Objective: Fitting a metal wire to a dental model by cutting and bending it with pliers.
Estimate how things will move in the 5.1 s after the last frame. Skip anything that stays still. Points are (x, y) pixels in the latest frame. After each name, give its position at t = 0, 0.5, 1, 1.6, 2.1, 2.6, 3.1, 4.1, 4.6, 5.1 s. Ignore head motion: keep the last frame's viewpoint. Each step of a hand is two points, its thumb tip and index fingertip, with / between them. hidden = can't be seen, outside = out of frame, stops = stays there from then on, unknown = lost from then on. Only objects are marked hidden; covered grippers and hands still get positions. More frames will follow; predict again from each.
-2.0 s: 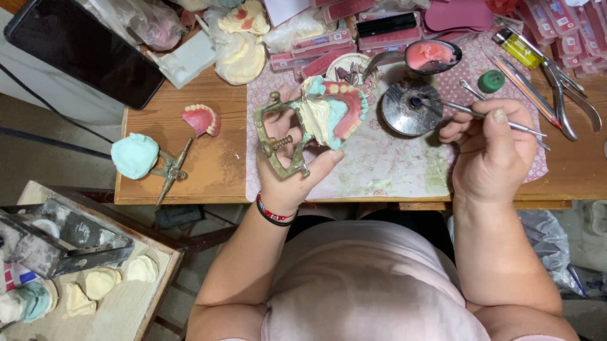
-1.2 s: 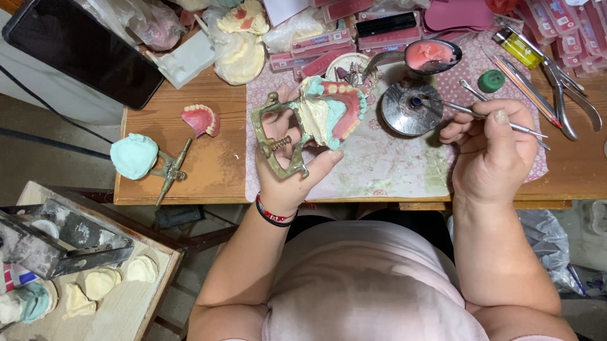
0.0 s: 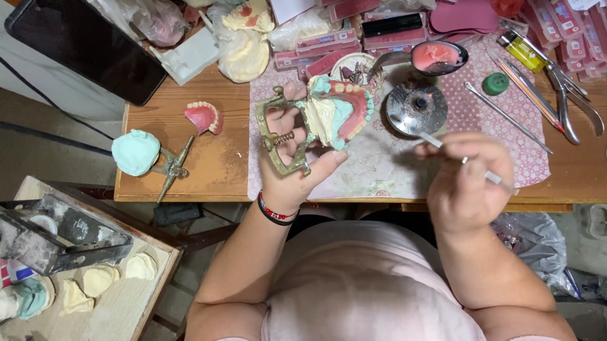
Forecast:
dental model on brass articulator frame: (322, 118) (321, 119) (319, 118) (318, 117) (316, 115) (316, 109) (314, 110) (302, 146) (302, 154) (295, 147)
steel wax carver with thick handle: (467, 162) (391, 183) (392, 188) (451, 174) (519, 106) (528, 111) (497, 126) (475, 128) stops
left hand: (341, 156)/(298, 106) (344, 156)/(300, 109) (351, 155)/(306, 102) (339, 154)/(290, 89) (334, 153)/(285, 111) (315, 144)/(290, 82) (303, 143)/(287, 84) (283, 174)/(296, 109) (276, 212)/(284, 118) (304, 194)/(271, 124)
right hand: (474, 163)/(449, 154) (397, 207)/(385, 186) (394, 213)/(383, 191) (456, 193)/(444, 170) (533, 105)/(518, 96) (507, 129)/(529, 95) (498, 130)/(493, 119) (371, 193)/(384, 142) (313, 203)/(321, 144) (304, 188)/(309, 130)

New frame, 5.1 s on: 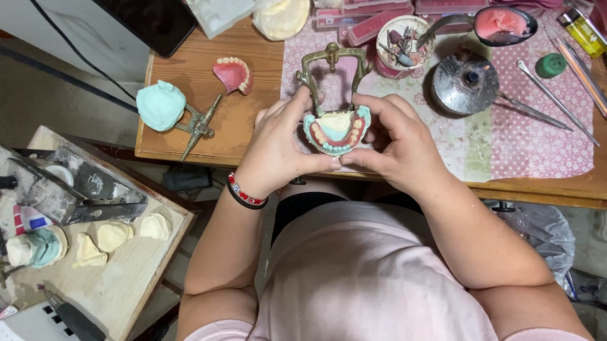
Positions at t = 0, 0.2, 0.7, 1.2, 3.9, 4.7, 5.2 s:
left hand: (339, 166)/(310, 89) (338, 168)/(310, 87) (335, 152)/(310, 90) (335, 157)/(309, 81) (342, 152)/(319, 96) (332, 148)/(314, 99) (332, 148)/(313, 97)
right hand: (342, 160)/(353, 98) (343, 161)/(355, 99) (341, 147)/(354, 100) (339, 146)/(355, 97) (569, 111)/(565, 104) (344, 145)/(348, 139) (344, 142)/(351, 142)

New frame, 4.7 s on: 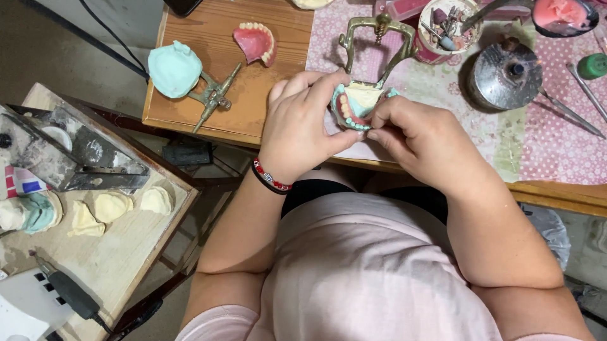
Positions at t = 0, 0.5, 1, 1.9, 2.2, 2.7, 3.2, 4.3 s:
left hand: (358, 136)/(346, 80) (357, 136)/(345, 79) (357, 134)/(346, 80) (359, 136)/(347, 80) (360, 136)/(347, 79) (358, 134)/(346, 80) (357, 133)/(347, 81) (405, 107)/(429, 104)
right hand: (373, 134)/(379, 128) (373, 131)/(381, 131) (372, 133)/(383, 120) (377, 125)/(372, 124) (378, 121)/(373, 123) (372, 129)/(376, 119) (389, 127)/(381, 129) (414, 112)/(403, 116)

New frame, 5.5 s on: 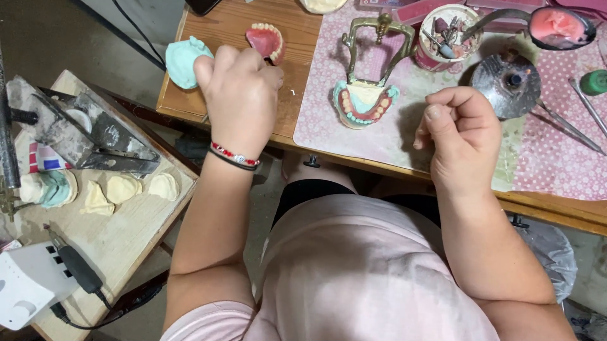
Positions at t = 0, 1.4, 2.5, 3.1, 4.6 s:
long thin steel spatula: (591, 109) (591, 109) (598, 143) (474, 142) (467, 102)
left hand: (257, 81)/(268, 92) (279, 168)/(285, 152) (284, 124)/(284, 113) (380, 122)/(371, 122) (378, 120)/(369, 120)
right hand: (432, 106)/(433, 102) outside (601, 161)/(587, 143) (422, 135)/(438, 134) (415, 108)/(431, 104)

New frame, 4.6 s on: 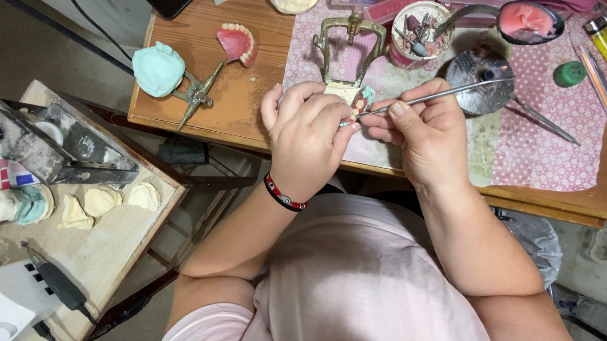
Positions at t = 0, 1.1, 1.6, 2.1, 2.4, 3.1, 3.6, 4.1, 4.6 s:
steel wax carver with thick handle: (545, 122) (545, 122) (545, 122) (545, 122) (560, 119) (574, 135) (474, 184) (397, 177) (397, 175)
long thin steel spatula: (436, 96) (470, 129) (570, 132) (601, 104) (606, 111) stops
small artificial tooth: (354, 116) hidden hidden hidden hidden (256, 82) stops
left hand: (355, 117)/(347, 117) (270, 57)/(260, 69) (260, 69)/(260, 84) (259, 55)/(252, 64) (334, 108)/(319, 90) (352, 131)/(347, 117) stops
right hand: (392, 103)/(409, 98) (416, 115)/(436, 109) (553, 125)/(561, 92) (604, 126)/(590, 119) (554, 132)/(554, 131) (518, 113)/(524, 99) (427, 161)/(455, 168) (375, 157)/(393, 176) (375, 159)/(395, 176)

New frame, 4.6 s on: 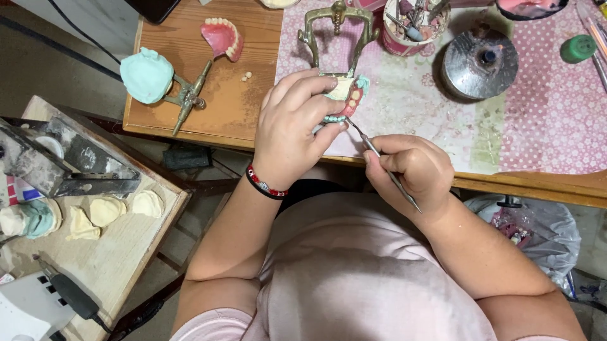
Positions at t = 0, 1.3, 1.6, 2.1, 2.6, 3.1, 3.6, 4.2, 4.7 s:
steel wax carver with thick handle: (385, 166) (382, 164) (388, 163) (385, 165) (383, 170) (385, 164) (382, 167) (382, 161) (402, 163)
right hand: (371, 150)/(392, 167) (370, 148)/(387, 162) (370, 146)/(389, 163) (371, 146)/(390, 163) (371, 150)/(388, 166) (371, 145)/(392, 162) (370, 147)/(389, 164) (366, 146)/(386, 160) (384, 150)/(405, 161)

